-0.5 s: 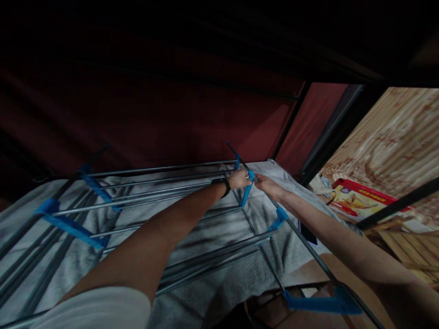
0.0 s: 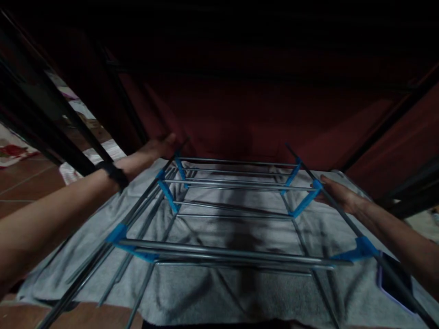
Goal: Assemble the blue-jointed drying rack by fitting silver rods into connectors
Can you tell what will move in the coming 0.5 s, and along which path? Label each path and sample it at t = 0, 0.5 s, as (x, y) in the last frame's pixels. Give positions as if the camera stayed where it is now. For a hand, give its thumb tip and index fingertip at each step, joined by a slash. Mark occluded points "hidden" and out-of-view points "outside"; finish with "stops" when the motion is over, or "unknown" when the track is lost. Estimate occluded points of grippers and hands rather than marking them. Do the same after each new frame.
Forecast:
left hand: (191, 138)/(189, 141) (163, 165)/(171, 176)

